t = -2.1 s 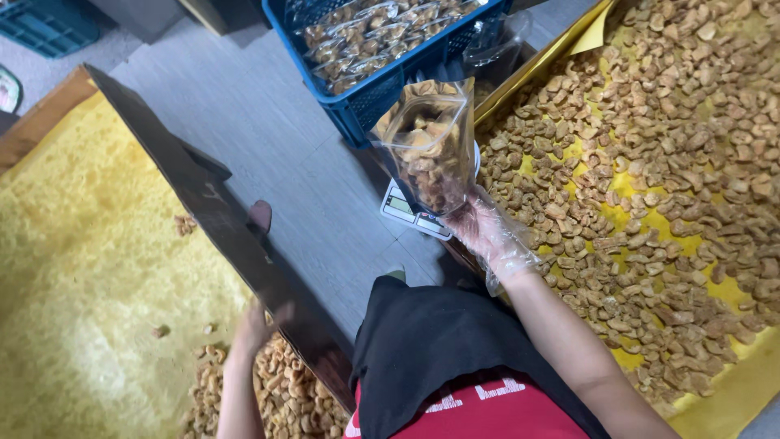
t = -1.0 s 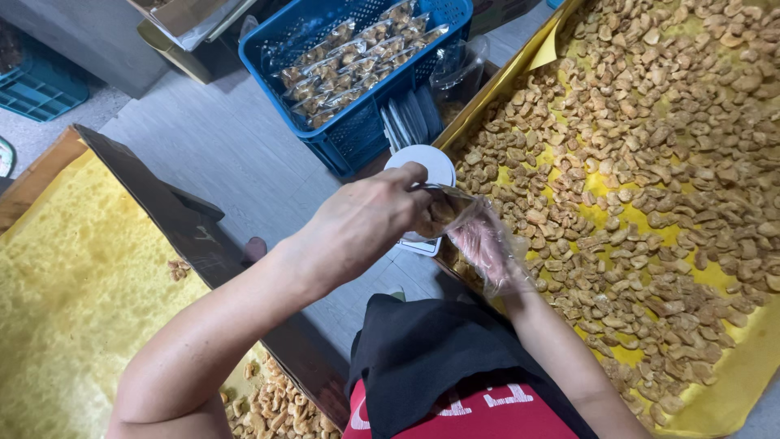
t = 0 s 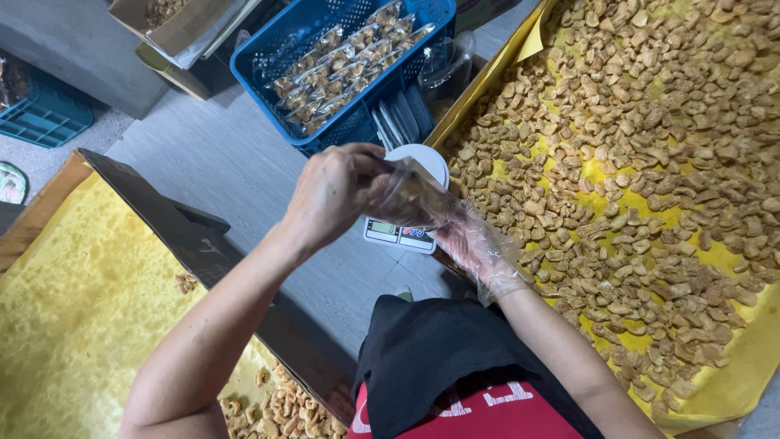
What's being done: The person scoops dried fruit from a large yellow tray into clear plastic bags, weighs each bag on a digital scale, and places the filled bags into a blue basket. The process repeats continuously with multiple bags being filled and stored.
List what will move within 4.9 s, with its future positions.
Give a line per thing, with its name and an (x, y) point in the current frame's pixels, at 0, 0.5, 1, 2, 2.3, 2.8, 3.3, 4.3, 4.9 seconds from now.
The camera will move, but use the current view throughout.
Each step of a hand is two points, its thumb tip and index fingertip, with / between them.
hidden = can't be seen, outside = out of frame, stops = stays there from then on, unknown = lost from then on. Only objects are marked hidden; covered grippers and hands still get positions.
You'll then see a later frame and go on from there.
clear plastic bag of dried fruit: (411, 195) (394, 202) (417, 255) (428, 269) (425, 272) (412, 279) (324, 1) (307, 94) (307, 94)
left hand: (387, 178)/(388, 173) (381, 174)/(361, 168) (400, 202)/(385, 198) (379, 221)/(372, 222) (381, 221)/(396, 215) (378, 236)/(400, 224) (290, 11)/outside (398, 141)/(400, 149) (419, 181)/(419, 182)
right hand: (447, 207)/(432, 193) (436, 268)/(432, 243) (412, 198)/(412, 185) (444, 203)/(442, 199) (454, 210)/(445, 203) (423, 222)/(412, 215) (446, 157)/(439, 158) (464, 177)/(459, 182) (454, 167)/(452, 164)

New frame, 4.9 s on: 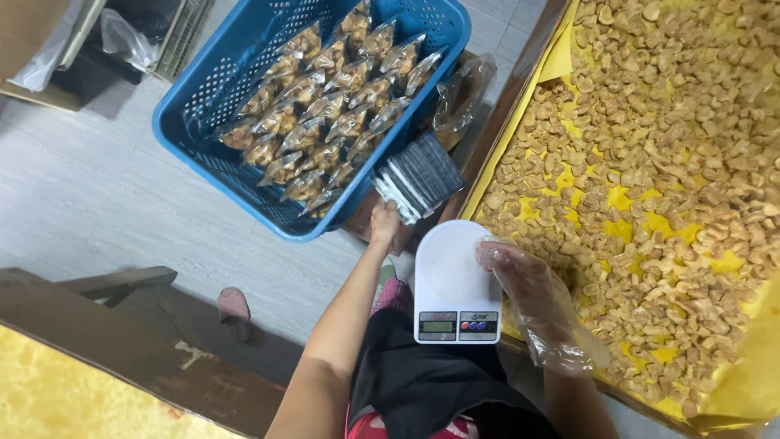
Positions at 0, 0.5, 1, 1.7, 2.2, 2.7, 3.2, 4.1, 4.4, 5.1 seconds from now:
clear plastic bag with silver back: hidden (354, 223) outside outside outside outside outside outside outside outside
left hand: (395, 195)/(392, 192) (352, 231)/(361, 229) outside outside outside outside outside outside outside outside
right hand: (493, 260)/(485, 247) (496, 252)/(477, 240) outside outside outside outside outside outside outside outside

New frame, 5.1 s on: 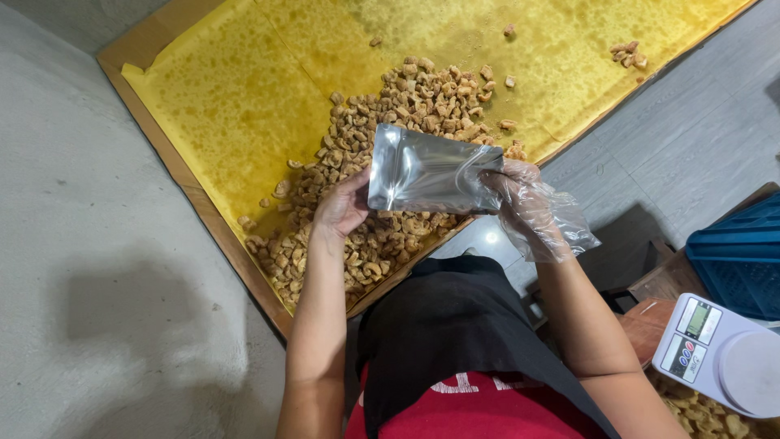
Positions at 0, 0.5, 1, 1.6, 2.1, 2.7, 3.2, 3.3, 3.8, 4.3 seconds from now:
clear plastic bag with silver back: (434, 169) (430, 167) (433, 167) (436, 173) (457, 164) (399, 95) (339, 131) (341, 130) (350, 134) (355, 151)
left hand: (367, 173)/(377, 171) (359, 167)/(368, 167) (363, 164)/(367, 160) (368, 168)/(372, 174) (373, 154)/(377, 161) (388, 113)/(408, 95) (318, 155)/(324, 118) (318, 154)/(325, 119) (324, 155)/(332, 128) (339, 170)/(336, 137)
right hand: (487, 180)/(481, 172) (486, 179)/(482, 172) (491, 178)/(486, 173) (505, 184)/(495, 172) (505, 170)/(495, 159) (432, 121)/(430, 81) (408, 206)/(375, 184) (419, 190)/(384, 168) (468, 133)/(474, 157) (433, 117)/(415, 133)

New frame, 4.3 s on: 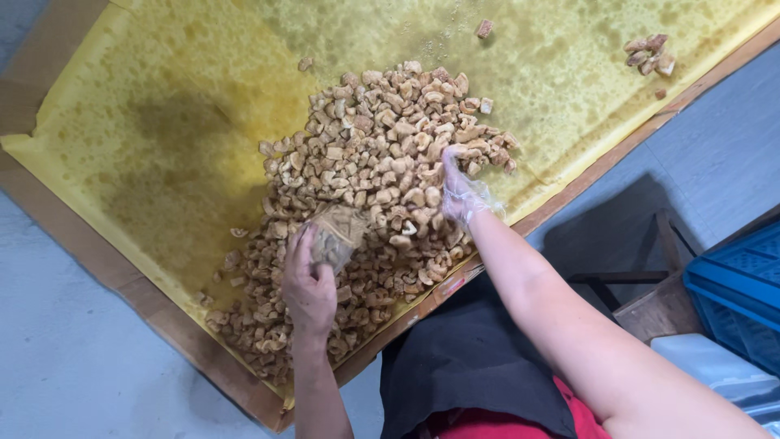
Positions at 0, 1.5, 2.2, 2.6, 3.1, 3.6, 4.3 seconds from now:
clear plastic bag with silver back: (335, 237) (442, 207) (349, 208) (355, 203) (360, 216) (360, 226) (452, 200)
left hand: (317, 262)/(312, 223) (445, 224)/(425, 177) (339, 241)/(329, 202) (339, 236)/(330, 198) (345, 244)/(335, 203) (348, 254)/(340, 209) (464, 225)/(421, 171)
right hand: (446, 149)/(426, 159) (524, 146)/(494, 144) (424, 53)/(428, 53) (375, 173)/(389, 147) (512, 139)/(524, 133) (446, 146)/(442, 157) (536, 140)/(499, 130)

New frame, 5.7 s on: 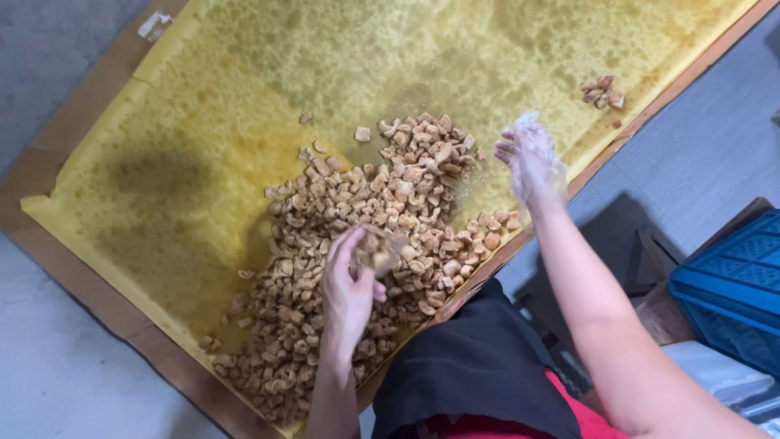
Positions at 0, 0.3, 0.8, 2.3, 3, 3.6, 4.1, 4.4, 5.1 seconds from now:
clear plastic bag with silver back: (379, 251) (369, 260) (365, 264) (376, 254) (373, 233) (381, 231) (374, 233) (358, 255) (372, 274)
piece of dried fruit: (522, 139) (522, 139) (522, 139) (522, 139) (504, 125) (515, 132) (610, 122) stops
left hand: (365, 272)/(356, 230) (352, 289)/(346, 246) (352, 299)/(347, 252) (358, 269)/(352, 227) (355, 262)/(351, 224) (361, 256)/(359, 221) (356, 262)/(352, 228) (341, 288)/(332, 254) (357, 289)/(355, 250)
right hand: (517, 125)/(515, 125) (454, 123)/(475, 120) (406, 223)/(405, 207) (509, 180)/(512, 177) (504, 134)/(492, 132) (518, 134)/(509, 129) (525, 96)/(514, 97) (363, 122)/(378, 104) (429, 218)/(429, 192)

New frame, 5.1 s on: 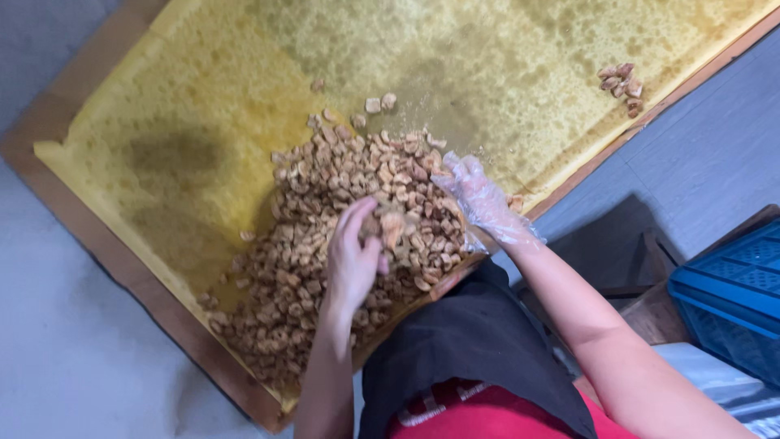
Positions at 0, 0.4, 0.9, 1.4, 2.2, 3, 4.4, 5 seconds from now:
clear plastic bag with silver back: (390, 229) (403, 218) (373, 249) (405, 227) (616, 383) outside outside outside
left hand: (374, 244)/(373, 204) (379, 245)/(384, 204) (345, 270)/(350, 231) (384, 257)/(399, 219) (652, 429)/(693, 431) outside (478, 198)/(461, 176) outside
right hand: (446, 185)/(447, 158) (446, 178)/(435, 179) (456, 202)/(461, 208) (432, 239)/(431, 218) outside outside outside outside

